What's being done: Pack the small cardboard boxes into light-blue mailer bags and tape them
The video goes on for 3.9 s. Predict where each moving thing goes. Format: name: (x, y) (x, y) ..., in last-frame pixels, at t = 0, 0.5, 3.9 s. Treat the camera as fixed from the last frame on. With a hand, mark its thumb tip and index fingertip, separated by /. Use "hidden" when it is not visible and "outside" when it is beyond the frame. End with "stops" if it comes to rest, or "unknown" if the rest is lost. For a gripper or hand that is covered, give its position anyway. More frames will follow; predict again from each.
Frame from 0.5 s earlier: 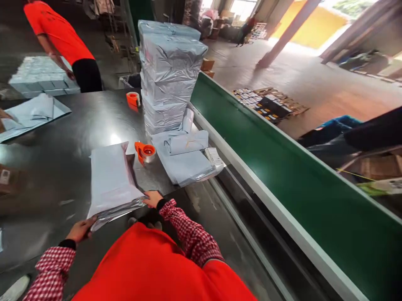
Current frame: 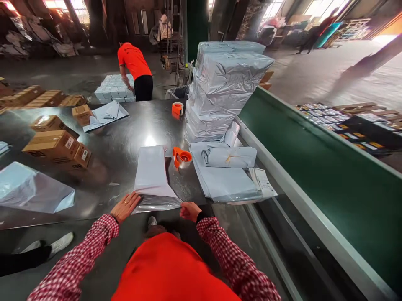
left hand: (129, 205)/(140, 200) (132, 198)/(138, 197) (133, 151)/(135, 153)
right hand: (177, 201)/(182, 208) (173, 198)/(175, 193) (146, 182)/(144, 174)

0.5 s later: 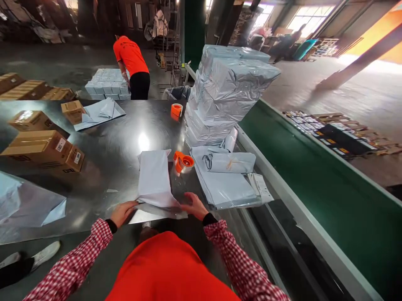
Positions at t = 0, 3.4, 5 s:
left hand: (134, 207)/(139, 205) (133, 155)/(134, 157) (150, 195)/(148, 181)
right hand: (179, 208)/(180, 202) (149, 190)/(146, 181) (167, 196)/(170, 190)

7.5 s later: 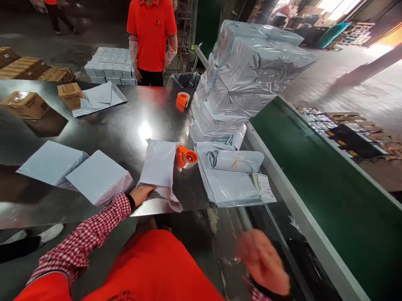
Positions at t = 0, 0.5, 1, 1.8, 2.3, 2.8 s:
light-blue mailer bag with a small box inside: (159, 169) (158, 167) (159, 166) (160, 164) (165, 171) (183, 191)
left hand: (149, 192)/(157, 188) (154, 193)/(158, 189) (142, 194)/(148, 190) (148, 189)/(145, 182) (145, 183)/(147, 186) (168, 165)/(164, 170)
right hand: (247, 241)/(244, 244) (168, 193)/(173, 189) (169, 189)/(171, 189) (173, 186)/(175, 188) (181, 184)/(189, 186) (200, 183)/(202, 188)

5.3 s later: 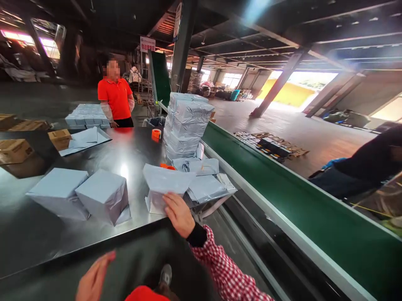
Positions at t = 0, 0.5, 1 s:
light-blue mailer bag with a small box inside: (166, 187) (168, 185) (163, 179)
left hand: (130, 233)/(134, 226) (160, 173)/(154, 170) (153, 168)/(149, 167)

